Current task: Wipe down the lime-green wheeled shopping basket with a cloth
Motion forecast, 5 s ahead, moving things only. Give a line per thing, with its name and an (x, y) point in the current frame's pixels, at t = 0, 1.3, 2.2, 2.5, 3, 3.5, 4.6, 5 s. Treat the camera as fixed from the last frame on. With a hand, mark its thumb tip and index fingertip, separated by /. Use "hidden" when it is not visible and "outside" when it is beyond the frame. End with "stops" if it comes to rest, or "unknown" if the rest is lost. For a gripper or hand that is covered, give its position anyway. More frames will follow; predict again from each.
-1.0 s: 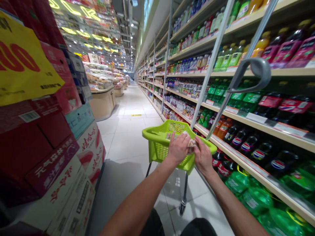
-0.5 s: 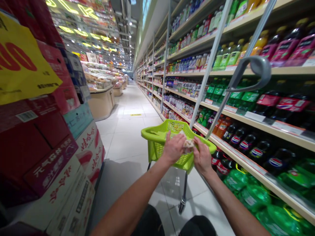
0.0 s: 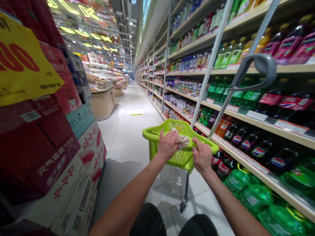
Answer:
lime-green wheeled shopping basket: (176, 146) (181, 144) (163, 144) (163, 148) (168, 153) (171, 153) (172, 148) (172, 151)
crumpled whitish cloth: (181, 140) (172, 140) (194, 153) (176, 151) (186, 156) (160, 150) (199, 154) (198, 152)
left hand: (178, 141)/(179, 135) (172, 142)/(171, 141) (187, 154)/(191, 149) (174, 152)/(177, 148) (180, 159)/(183, 153) (153, 152)/(156, 146) (192, 158)/(198, 150) (191, 156)/(196, 149)
right hand: (194, 147)/(193, 137) (204, 144)/(201, 137) (202, 154)/(199, 143) (217, 158)/(212, 148) (210, 161)/(207, 155) (206, 160)/(207, 154) (229, 159)/(227, 147) (227, 157)/(226, 145)

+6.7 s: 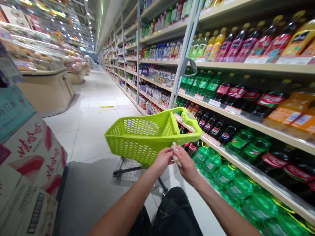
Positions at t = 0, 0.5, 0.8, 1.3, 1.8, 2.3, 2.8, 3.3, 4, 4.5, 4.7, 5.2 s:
lime-green wheeled shopping basket: (148, 136) (148, 140) (149, 140) (149, 140) (150, 142) (150, 142) (154, 139) (156, 140) (154, 137) stops
crumpled whitish cloth: (175, 153) (170, 155) (186, 133) (178, 133) (168, 134) (157, 136) (147, 139) (121, 147) (145, 148) (152, 143) (159, 150) (167, 155)
left hand: (173, 151)/(174, 149) (144, 150)/(145, 137) (145, 150)/(145, 137) (145, 151)/(147, 137) (142, 152)/(144, 139) (133, 152)/(136, 140) (114, 156)/(117, 143) (103, 160)/(105, 146) (120, 151)/(127, 140) (131, 148)/(136, 139) (135, 149)/(142, 139) (147, 150)/(152, 140)
right hand: (182, 158)/(178, 148) (176, 161)/(169, 157) (184, 147)/(179, 141) (175, 146)/(170, 140) (166, 148)/(160, 143) (156, 150)/(149, 146) (146, 153)/(139, 150) (118, 160)/(114, 158) (144, 158)/(139, 157) (153, 155)/(147, 151) (158, 156)/(153, 154) (166, 159)/(161, 158)

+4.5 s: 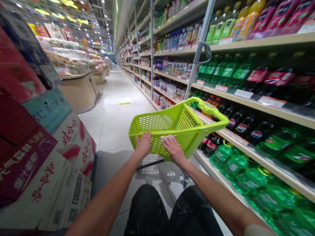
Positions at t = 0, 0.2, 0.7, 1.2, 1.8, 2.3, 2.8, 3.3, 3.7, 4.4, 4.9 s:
crumpled whitish cloth: (167, 138) (174, 145) (183, 151) (189, 153) (210, 128) (187, 128) (194, 124) (189, 127) (176, 134) (182, 131) (181, 133)
left hand: (147, 143)/(152, 134) (151, 143)/(157, 134) (162, 145)/(167, 135) (163, 146)/(168, 137) (162, 146)/(168, 142) (163, 147)/(168, 144) (157, 146)/(160, 135) (154, 148)/(156, 136) (152, 150)/(154, 138) (143, 155)/(146, 142) (145, 153)/(149, 143)
right hand: (168, 150)/(163, 146) (173, 152)/(168, 149) (182, 156)/(177, 154) (193, 156)/(186, 153) (209, 138)/(203, 130) (189, 135)/(183, 131) (196, 133)/(189, 128) (190, 136)/(183, 132) (179, 141)/(171, 138) (177, 139)/(171, 134) (181, 140)/(175, 135)

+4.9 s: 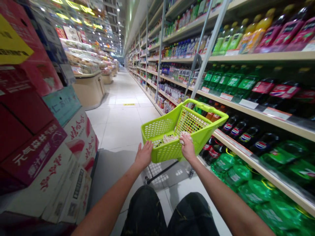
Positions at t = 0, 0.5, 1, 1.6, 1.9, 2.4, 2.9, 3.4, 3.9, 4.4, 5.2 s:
lime-green wheeled shopping basket: (176, 133) (177, 133) (178, 133) (176, 133) (172, 131) (169, 129) (166, 129) (167, 129) (167, 128) (170, 129) (172, 129)
crumpled whitish cloth: (185, 137) (173, 149) (182, 151) (165, 153) (170, 150) (178, 146) (178, 147) (172, 149) (173, 146) (181, 147) (183, 145)
left hand: (148, 153)/(153, 144) (153, 159)/(159, 147) (153, 153)/(160, 144) (157, 152)/(160, 139) (157, 150)/(162, 142) (155, 149)/(160, 143) (151, 152)/(157, 144) (149, 153)/(152, 142) (149, 154)/(154, 141) (150, 153)/(155, 141) (152, 154)/(159, 145)
right hand: (185, 144)/(179, 138) (174, 159)/(168, 152) (178, 169)/(172, 163) (161, 161)/(157, 160) (168, 162)/(162, 159) (177, 159)/(172, 156) (178, 158)/(173, 154) (170, 153)/(164, 146) (169, 151)/(164, 145) (175, 151)/(170, 145) (181, 151)/(176, 146)

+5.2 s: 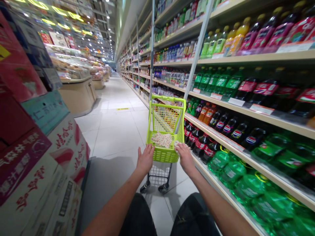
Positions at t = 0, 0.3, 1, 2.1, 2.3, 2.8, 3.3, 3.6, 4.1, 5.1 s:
lime-green wheeled shopping basket: (166, 130) (167, 130) (168, 129) (172, 129) (172, 129) (173, 129) (171, 129) stops
crumpled whitish cloth: (178, 146) (171, 149) (184, 143) (174, 149) (182, 147) (183, 146) (186, 143) (176, 148) (174, 148) (178, 154)
left hand: (147, 157)/(154, 147) (150, 156)/(157, 148) (151, 156)/(158, 148) (156, 155)/(162, 147) (155, 155)/(161, 147) (157, 155)/(163, 147) (156, 157)/(163, 147) (156, 157)/(163, 147) (157, 155)/(162, 147) (170, 152)/(174, 144)
right hand: (177, 152)/(171, 147) (169, 154)/(162, 150) (183, 152)/(177, 147) (174, 153)/(168, 148) (183, 153)/(176, 148) (182, 152)/(177, 147) (188, 151)/(182, 146) (176, 154)/(169, 149) (177, 155)/(171, 149) (183, 158)/(178, 150)

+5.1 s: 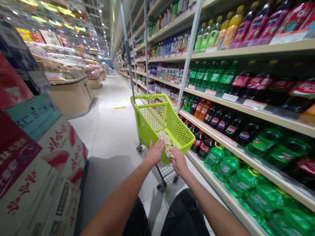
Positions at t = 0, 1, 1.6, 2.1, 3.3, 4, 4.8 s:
lime-green wheeled shopping basket: (161, 128) (161, 129) (159, 135) (161, 136) (158, 136) stops
crumpled whitish cloth: (170, 153) (179, 146) (167, 142) (146, 132) (162, 139) (160, 141) (181, 138)
left hand: (161, 152)/(166, 144) (151, 138)/(157, 129) (144, 139)/(151, 130) (133, 138)/(139, 129) (132, 137)/(137, 126) (141, 142)/(145, 129) (141, 142)/(144, 130)
right hand: (175, 157)/(170, 149) (183, 148)/(180, 141) (172, 143)/(168, 138) (146, 134)/(144, 129) (165, 139)/(163, 135) (167, 143)/(164, 136) (180, 146)/(176, 138)

